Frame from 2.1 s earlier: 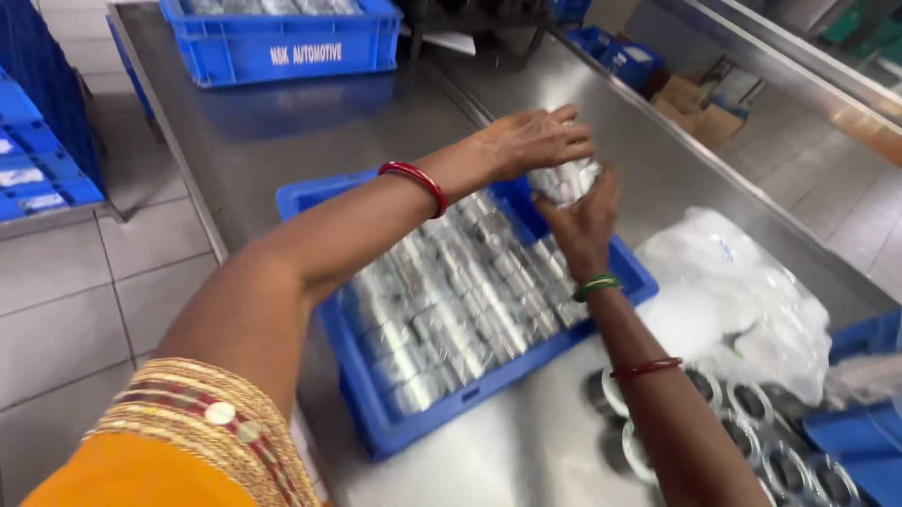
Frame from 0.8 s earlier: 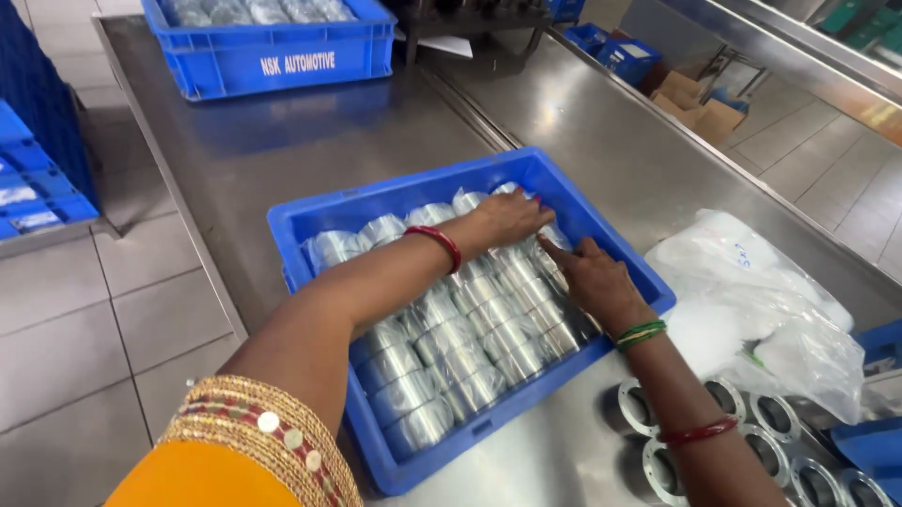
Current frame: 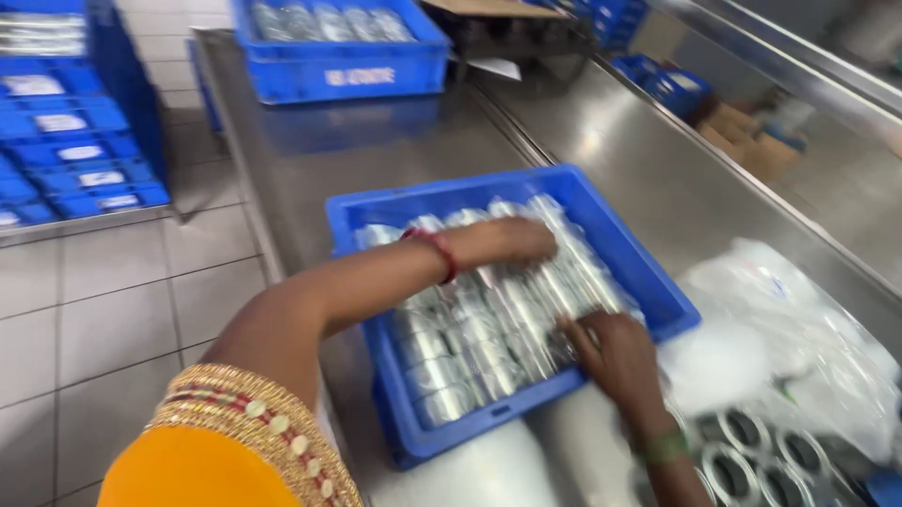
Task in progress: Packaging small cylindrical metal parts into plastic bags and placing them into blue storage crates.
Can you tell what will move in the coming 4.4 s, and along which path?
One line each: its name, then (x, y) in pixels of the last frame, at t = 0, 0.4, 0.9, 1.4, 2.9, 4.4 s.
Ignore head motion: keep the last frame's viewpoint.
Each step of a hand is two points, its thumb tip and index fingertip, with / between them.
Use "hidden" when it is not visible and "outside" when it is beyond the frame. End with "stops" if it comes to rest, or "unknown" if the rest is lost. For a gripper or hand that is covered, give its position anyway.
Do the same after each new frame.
blue crate filled with wrapped parts: (500, 307) (516, 352) (496, 333) (520, 293) hidden (346, 152)
left hand: (527, 268)/(533, 260) (386, 281)/(358, 233) (338, 293)/(311, 257) (332, 381)/(318, 366) outside outside
right hand: (559, 323)/(569, 329) (562, 400)/(552, 405) (598, 387)/(585, 392) (595, 343)/(599, 351) (396, 382)/(382, 335) (347, 304)/(340, 281)

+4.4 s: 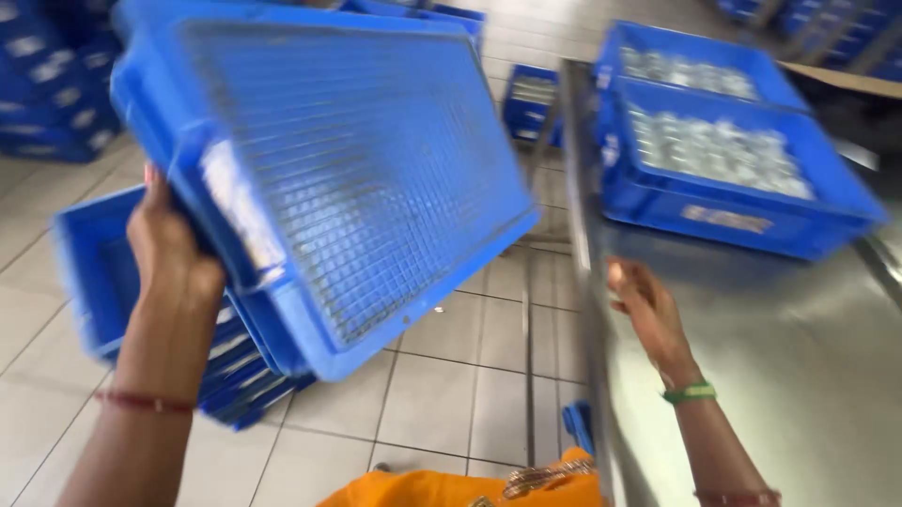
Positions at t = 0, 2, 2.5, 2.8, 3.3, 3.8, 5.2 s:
empty blue crate: (331, 183) hidden hidden (654, 343) (719, 337) (722, 328) (722, 308)
dark blue cloth: hidden outside outside outside (631, 234) (686, 255) (685, 312)
right hand: (621, 279)/(611, 264) outside outside unknown

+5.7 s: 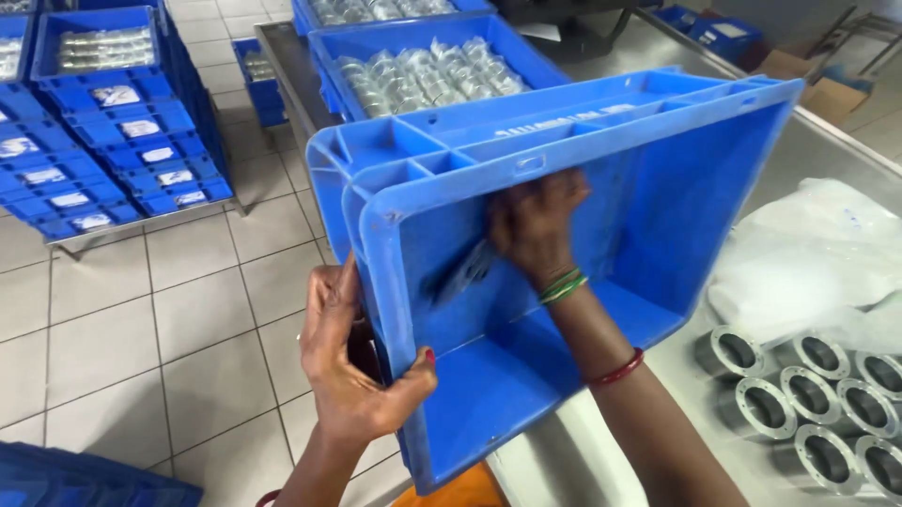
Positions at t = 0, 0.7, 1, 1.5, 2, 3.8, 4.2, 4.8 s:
empty blue crate: (543, 253) (555, 210) (560, 198) (563, 208) (552, 188) hidden (539, 271) (539, 271)
dark blue cloth: (465, 268) (550, 276) (512, 327) (443, 418) (509, 269) outside outside outside
left hand: (421, 358)/(359, 244) (444, 371)/(400, 262) (441, 368)/(410, 272) (434, 352)/(394, 264) (435, 337)/(381, 281) unknown
right hand: (497, 203)/(505, 166) (586, 249)/(597, 218) (498, 297)/(514, 279) (442, 367)/(430, 344) (496, 285)/(520, 247) outside outside outside

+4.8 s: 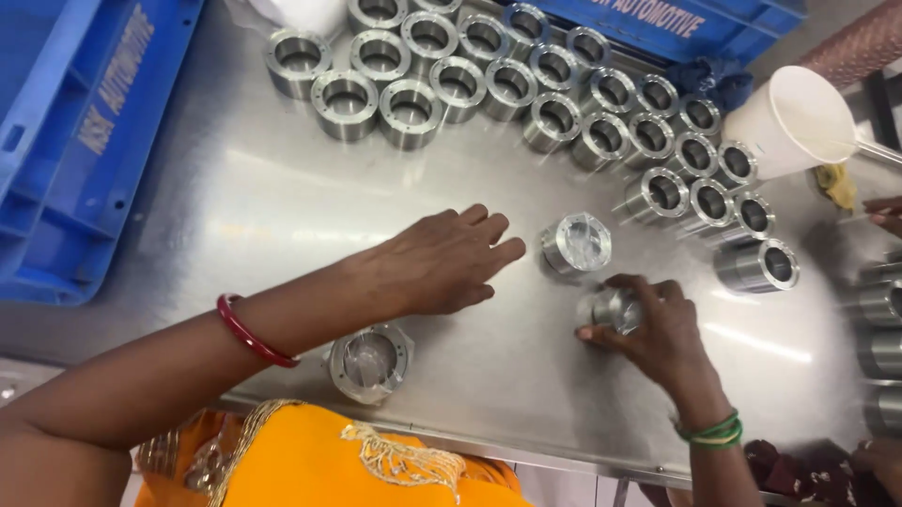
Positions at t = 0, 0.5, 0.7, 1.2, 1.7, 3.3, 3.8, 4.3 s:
plastic-wrapped metal ring: (610, 310) (573, 228) (524, 286) (425, 296) (430, 289) hidden hidden hidden
plastic-wrapped metal ring: (575, 245) (584, 221) (533, 261) (439, 260) (440, 252) hidden hidden hidden
bare metal ring: (758, 266) (758, 266) (758, 266) (758, 266) (758, 266) (758, 266) (758, 266) (750, 224)
group of bare metal rings: (676, 162) (676, 162) (676, 162) (681, 152) (665, 145) (519, 160) (497, 128) (447, 107)
left hand: (479, 291)/(500, 251) (449, 274)/(481, 230) (506, 289)/(560, 258) (439, 299)/(446, 240) (443, 299)/(466, 226) unknown
right hand: (587, 343)/(614, 273) (548, 254)/(585, 186) (511, 293)/(519, 199) (701, 145)/(731, 126) (673, 141)/(690, 140) (620, 68)/(638, 81) (600, 51)/(632, 66) (750, 197)/(768, 214)

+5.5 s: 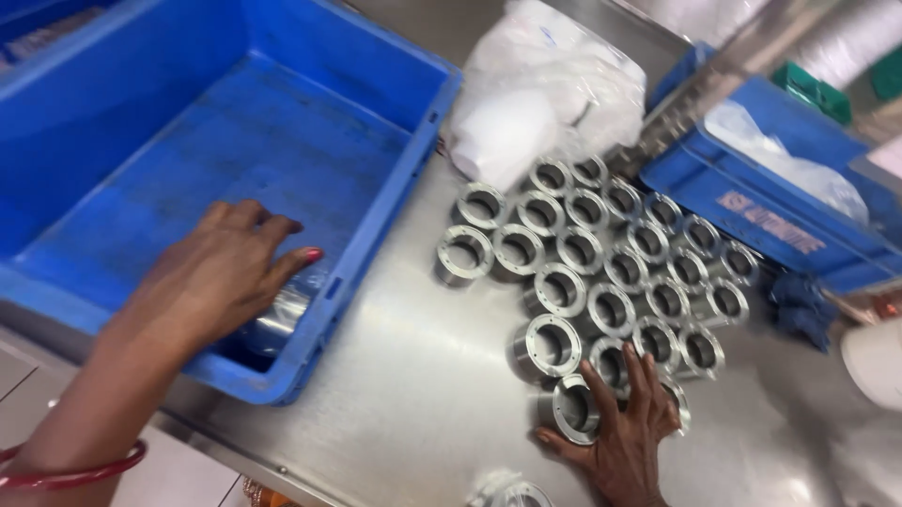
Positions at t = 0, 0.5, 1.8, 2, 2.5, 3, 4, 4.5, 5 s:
plastic-wrapped metal ring: (271, 335) (287, 333) (264, 334) (272, 334) (272, 333) (275, 334) (291, 330) (272, 294) (254, 257)
plastic-wrapped metal ring: (289, 306) (302, 306) (282, 307) (289, 305) (289, 305) (291, 306) (305, 304) (294, 288) (283, 272)
stack of clear plastic bags: (503, 130) (503, 130) (503, 130) (481, 154) (481, 151) (486, 149) (499, 126) (546, 196) (548, 423)
left hand: (315, 253)/(291, 228) (323, 252)/(299, 216) (306, 256)/(300, 221) (309, 255)/(301, 221) (312, 253)/(302, 216) (313, 254)/(307, 219) (323, 246)/(305, 216) (402, 248)/(331, 168) (510, 399)/(505, 317)
right hand: (537, 438)/(589, 364) (513, 214)/(519, 194) (489, 129)/(476, 104) (470, 149)/(467, 116) (499, 167)/(481, 125) (493, 144)/(493, 120) (534, 89)/(534, 85) (614, 161)/(623, 135) (569, 320)/(556, 292)

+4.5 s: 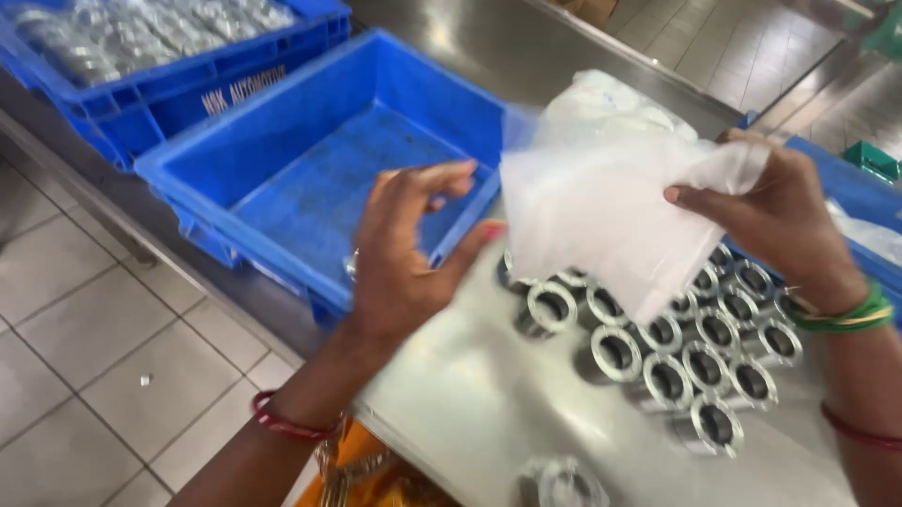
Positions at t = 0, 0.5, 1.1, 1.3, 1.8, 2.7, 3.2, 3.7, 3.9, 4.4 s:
plastic-wrapped metal ring: (379, 278) (370, 248) stops
plastic-wrapped metal ring: (564, 486) (564, 486) (564, 486) outside outside stops
stack of clear plastic bags: (613, 211) (597, 406) (472, 365) (467, 364) (503, 367) (517, 386) stops
single clear plastic bag: hidden hidden hidden hidden hidden (539, 439) (576, 472) (558, 472) (569, 487) (603, 453)
bare metal ring: (708, 427) (708, 427) (708, 427) (708, 427) (708, 427) (708, 427) (684, 468) (593, 458) (616, 470) (575, 424)
left hand: (500, 231)/(461, 168) (565, 390)/(566, 327) (455, 361)/(453, 326) (455, 360)/(448, 330) (487, 380)/(486, 373) (532, 480)/(525, 468) (573, 482)/(553, 475) (574, 439)/(558, 439) (615, 438)/(597, 426) (541, 447)/(547, 400)
right hand: (675, 197)/(685, 177) (626, 333)/(616, 309) outside/(528, 445) outside/(539, 478) (581, 433)/(548, 402) (727, 447)/(781, 436) (648, 472)/(697, 443) (603, 451)/(611, 449) (581, 474)/(595, 439) (583, 463)/(584, 448)

